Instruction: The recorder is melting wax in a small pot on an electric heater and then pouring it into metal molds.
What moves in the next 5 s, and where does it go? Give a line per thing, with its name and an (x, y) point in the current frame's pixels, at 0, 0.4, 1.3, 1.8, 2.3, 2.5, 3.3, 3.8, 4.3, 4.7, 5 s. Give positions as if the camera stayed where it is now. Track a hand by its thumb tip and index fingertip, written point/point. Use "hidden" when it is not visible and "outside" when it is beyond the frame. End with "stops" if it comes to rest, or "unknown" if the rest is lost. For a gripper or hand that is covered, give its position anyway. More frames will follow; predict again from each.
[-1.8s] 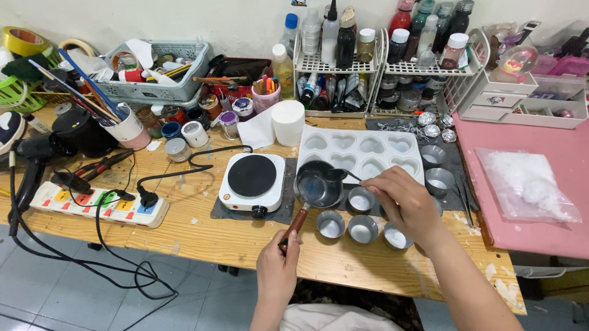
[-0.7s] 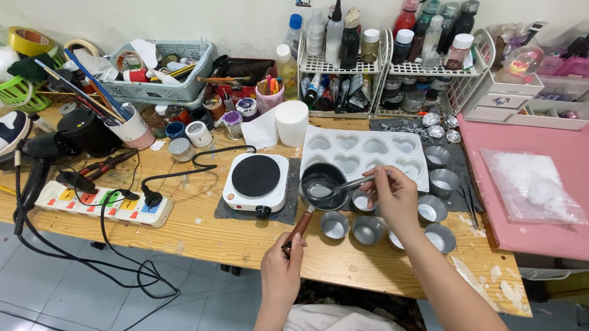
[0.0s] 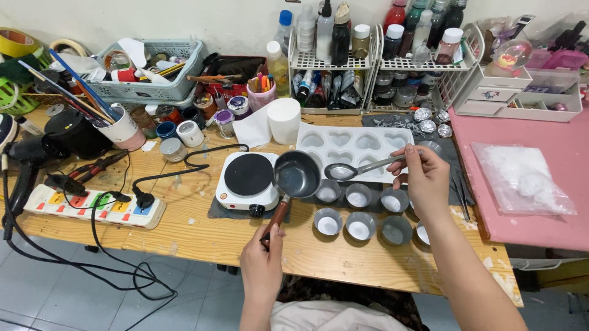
small metal pot with wooden handle: (295, 177) (283, 174) (303, 181) (331, 185) (336, 184) (332, 182) (320, 179) (324, 181) (364, 184) (376, 186) (376, 184)
metal spoon: (368, 166) (362, 177) (378, 162) (363, 183) (374, 178) (387, 174) (397, 182) (406, 176) (397, 181) (405, 186) (416, 182)
left hand: (277, 228)/(282, 232) (265, 227)/(271, 234) (285, 230)/(289, 236) (310, 234)/(311, 240) (315, 233)/(315, 236) (313, 229)/(312, 234) (303, 226)/(302, 228) (306, 226)/(306, 231) (337, 231)/(336, 234) (348, 232)/(347, 231) (350, 230)/(346, 235)
right hand: (409, 147)/(395, 156) (389, 164)/(380, 169) (413, 158)/(400, 161) (383, 171)/(375, 175) (412, 159)/(398, 168) (428, 155)/(413, 164) (424, 173)/(415, 176) (442, 171)/(431, 173) (421, 174)/(413, 176) (443, 167)/(429, 175) (458, 163)/(443, 171)

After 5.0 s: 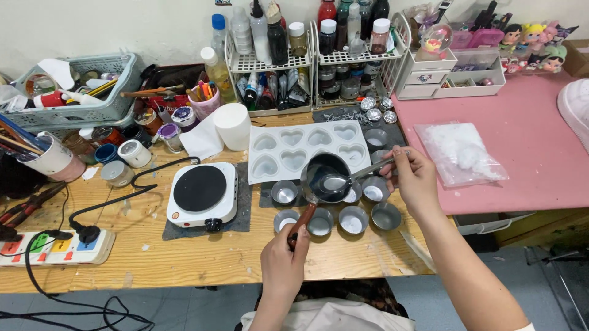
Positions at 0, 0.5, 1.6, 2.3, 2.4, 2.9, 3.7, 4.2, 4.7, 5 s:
small metal pot with wooden handle: (325, 180) (311, 177) (315, 177) (346, 182) (348, 181) (354, 180) (334, 175) (334, 176) (327, 188) (305, 198)
metal spoon: (363, 172) (388, 171) (390, 167) (376, 179) (379, 177) (396, 172) (416, 175) (414, 176) (359, 183) (332, 194)
left hand: (304, 229)/(302, 235) (293, 225)/(292, 228) (297, 225)/(296, 226) (324, 230)/(321, 231) (326, 229)/(324, 231) (331, 226)/(329, 229) (316, 221)/(312, 225) (315, 225)/(310, 225) (301, 241)/(299, 242) (280, 254)/(281, 255)
right hand: (397, 149)/(386, 159) (425, 150)/(413, 160) (421, 161)/(413, 164) (407, 159)/(395, 169) (412, 157)/(399, 166) (435, 151)/(422, 161) (449, 161)/(438, 167) (443, 170)/(436, 171) (386, 178)/(379, 179) (359, 173)/(350, 181)

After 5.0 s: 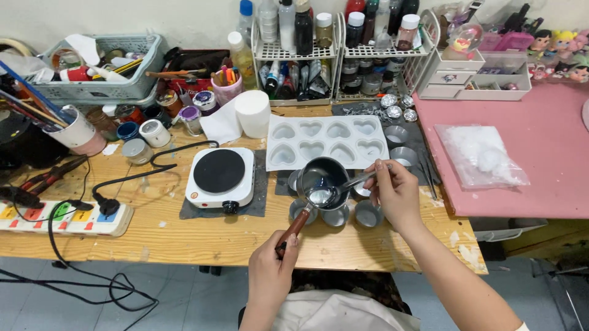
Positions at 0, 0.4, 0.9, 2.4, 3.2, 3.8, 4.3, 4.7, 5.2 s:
small metal pot with wooden handle: (323, 185) (295, 195) (287, 200) (278, 198) (307, 195) (295, 191) (297, 191) (317, 192) (342, 194)
metal spoon: (349, 184) (329, 184) (324, 187) (332, 181) (350, 187) (371, 193) (365, 199) (363, 178) (367, 193)
left hand: (295, 237)/(295, 239) (270, 249)/(271, 252) (264, 252)/(264, 256) (261, 251)/(260, 256) (286, 248)/(284, 253) (276, 242)/(273, 244) (278, 242)/(275, 245) (295, 244)/(291, 245) (315, 247)/(313, 245)
right hand: (378, 165)/(368, 173) (356, 161)/(347, 171) (353, 161)/(343, 172) (364, 174)/(355, 177) (383, 163)/(371, 173) (402, 178)/(391, 184) (390, 194)/(385, 195) (396, 178)/(387, 179) (400, 173)/(388, 182)

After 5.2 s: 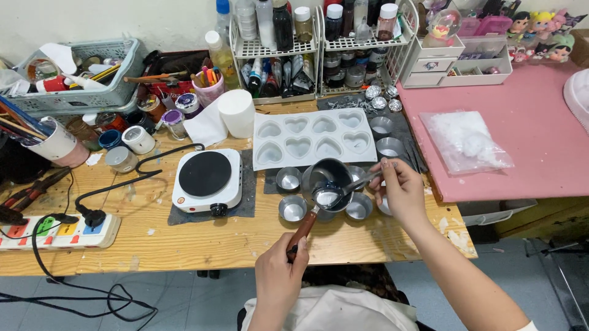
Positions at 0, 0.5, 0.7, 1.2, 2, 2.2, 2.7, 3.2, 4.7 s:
small metal pot with wooden handle: (328, 187) (341, 185) (343, 184) (319, 179) (323, 181) (335, 179) (355, 182) (368, 185) (346, 174)
metal spoon: (353, 184) (373, 178) (379, 177) (395, 181) (403, 181) (402, 171) (392, 180) (398, 179) (436, 191)
left hand: (304, 242)/(302, 239) (318, 237)/(316, 237) (320, 237)/(317, 238) (302, 230)/(297, 230) (302, 230)/(299, 230) (312, 230)/(308, 225) (330, 234)/(325, 234) (341, 234)/(336, 232) (322, 222)/(316, 226)
right hand: (384, 162)/(374, 172) (408, 155)/(395, 166) (415, 154)/(401, 165) (433, 158)/(420, 169) (441, 171)/(429, 175) (446, 167)/(434, 170) (415, 173)/(406, 176) (437, 158)/(422, 168) (465, 188)/(456, 190)

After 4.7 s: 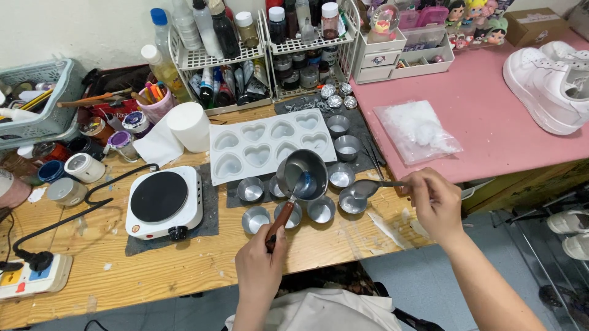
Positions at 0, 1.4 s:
small metal pot with wooden handle: (302, 177) (322, 153)
metal spoon: (387, 184) (355, 143)
left hand: (282, 230)/(279, 233) (306, 197)/(298, 205)
right hand: (412, 178)/(406, 181) (387, 118)/(376, 131)

